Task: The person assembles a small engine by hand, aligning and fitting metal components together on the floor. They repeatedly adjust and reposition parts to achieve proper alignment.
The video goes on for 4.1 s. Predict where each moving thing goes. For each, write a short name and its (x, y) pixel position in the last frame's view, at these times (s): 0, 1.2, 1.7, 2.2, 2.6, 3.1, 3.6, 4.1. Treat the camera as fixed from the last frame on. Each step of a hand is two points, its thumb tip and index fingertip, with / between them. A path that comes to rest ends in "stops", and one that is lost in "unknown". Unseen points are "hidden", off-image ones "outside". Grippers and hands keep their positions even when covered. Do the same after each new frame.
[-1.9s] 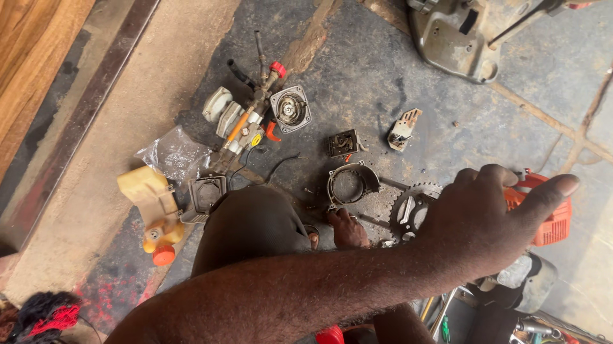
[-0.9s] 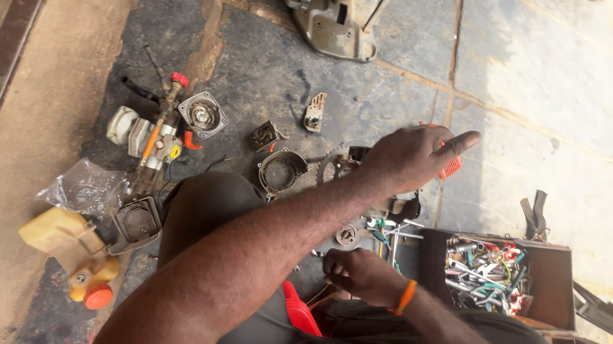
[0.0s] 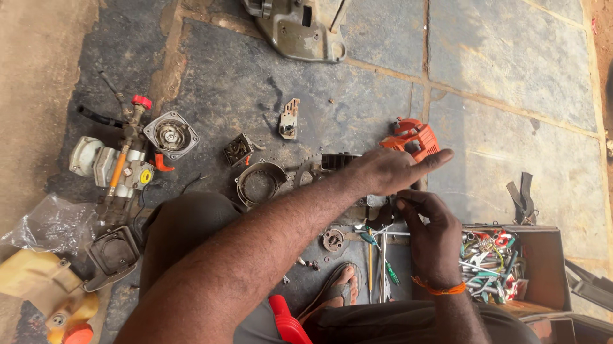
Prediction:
left hand: (424, 169)/(439, 165) (423, 174)/(451, 161) (438, 176)/(408, 179) (417, 174)/(449, 160) (421, 177)/(446, 155) (423, 182)/(448, 163) (412, 177)/(444, 158) (391, 224)/(398, 151)
right hand: (402, 205)/(404, 196) (463, 193)/(453, 188) (417, 165)/(415, 165) (459, 180)/(455, 176) (466, 177)/(453, 173) (431, 161)/(431, 168) (427, 190)/(417, 188) (422, 183)/(413, 181)

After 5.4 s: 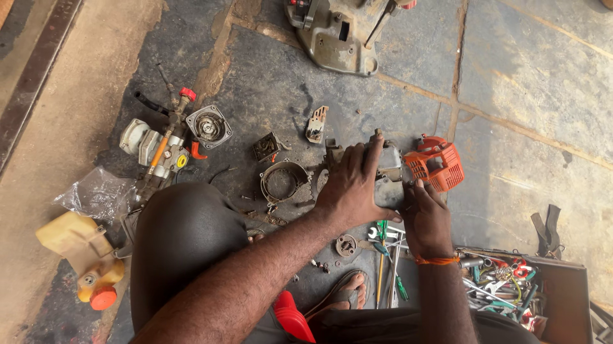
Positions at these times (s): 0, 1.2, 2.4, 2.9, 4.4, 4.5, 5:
left hand: (401, 223)/(376, 133) (401, 222)/(381, 145) (403, 216)/(384, 148) (393, 202)/(383, 145) (406, 217)/(384, 147) stops
right hand: (422, 184)/(410, 175) (397, 190)/(400, 178) (391, 187)/(399, 187) (390, 190)/(400, 188) (394, 194)/(395, 183) stops

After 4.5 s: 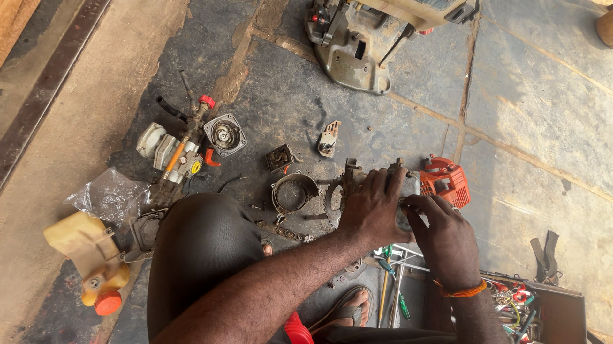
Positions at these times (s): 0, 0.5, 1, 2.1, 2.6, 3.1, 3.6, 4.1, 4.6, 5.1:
left hand: (414, 236)/(398, 167) (413, 235)/(398, 167) (410, 234)/(399, 168) (414, 233)/(399, 167) (402, 214)/(397, 168) (406, 244)/(400, 166) (408, 244)/(402, 167) (404, 240)/(401, 166) (409, 243)/(399, 165) (416, 207)/(382, 152)
right hand: (407, 214)/(409, 203) (404, 210)/(409, 203) (406, 214)/(411, 202) (407, 213)/(407, 203) (402, 211)/(413, 206) (420, 223)/(410, 203) (412, 216)/(413, 205) (407, 216)/(411, 209) (431, 220)/(442, 223) (484, 331)/(472, 315)

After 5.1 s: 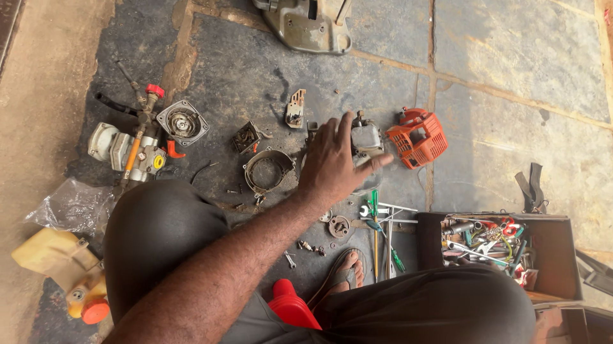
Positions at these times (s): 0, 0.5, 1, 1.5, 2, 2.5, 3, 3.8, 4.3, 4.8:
teal T-handle wrench: (375, 227) (375, 227) (406, 202) (468, 150) (412, 130) (407, 129) (388, 134) (375, 143) (380, 148) (391, 144)
left hand: (387, 162)/(346, 113) (386, 103)/(336, 70) (342, 111)/(301, 94) (403, 157)/(410, 140) (399, 149)/(401, 138) (398, 147)/(399, 139) (397, 147)/(395, 141) (392, 193)/(366, 119) (390, 196)/(361, 124) (390, 199)/(363, 123)
right hand: (477, 271)/(465, 258) (384, 247)/(395, 233) (376, 232)/(380, 225) (475, 162)/(473, 156) (431, 144)/(430, 124) (431, 142)/(425, 116) (426, 144)/(407, 103) (441, 143)/(395, 109) (404, 143)/(397, 113) (423, 171)/(395, 125)

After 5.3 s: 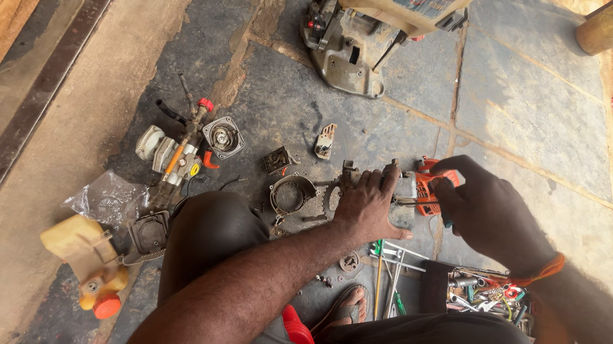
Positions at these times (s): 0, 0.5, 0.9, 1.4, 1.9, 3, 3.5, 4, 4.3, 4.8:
right hand: (433, 187)/(437, 175) (468, 227)/(442, 188) (436, 196)/(442, 172) (460, 229)/(434, 183) (440, 204)/(435, 188) (430, 189)/(433, 169) (460, 229)/(443, 193) (443, 217)/(441, 157) (472, 231)/(438, 182) (436, 192)/(452, 200)

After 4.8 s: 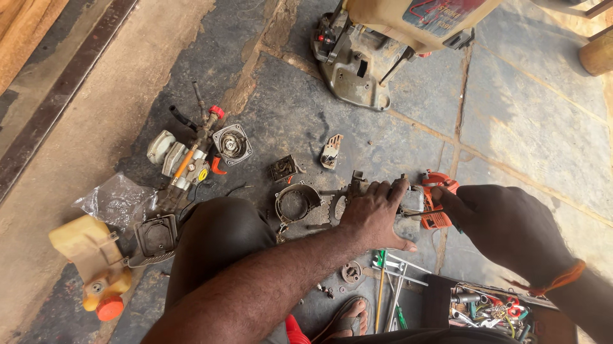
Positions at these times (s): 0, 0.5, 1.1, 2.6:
right hand: (441, 205)/(456, 214) (474, 243)/(439, 198) (438, 203)/(458, 218) (443, 222)/(448, 204)

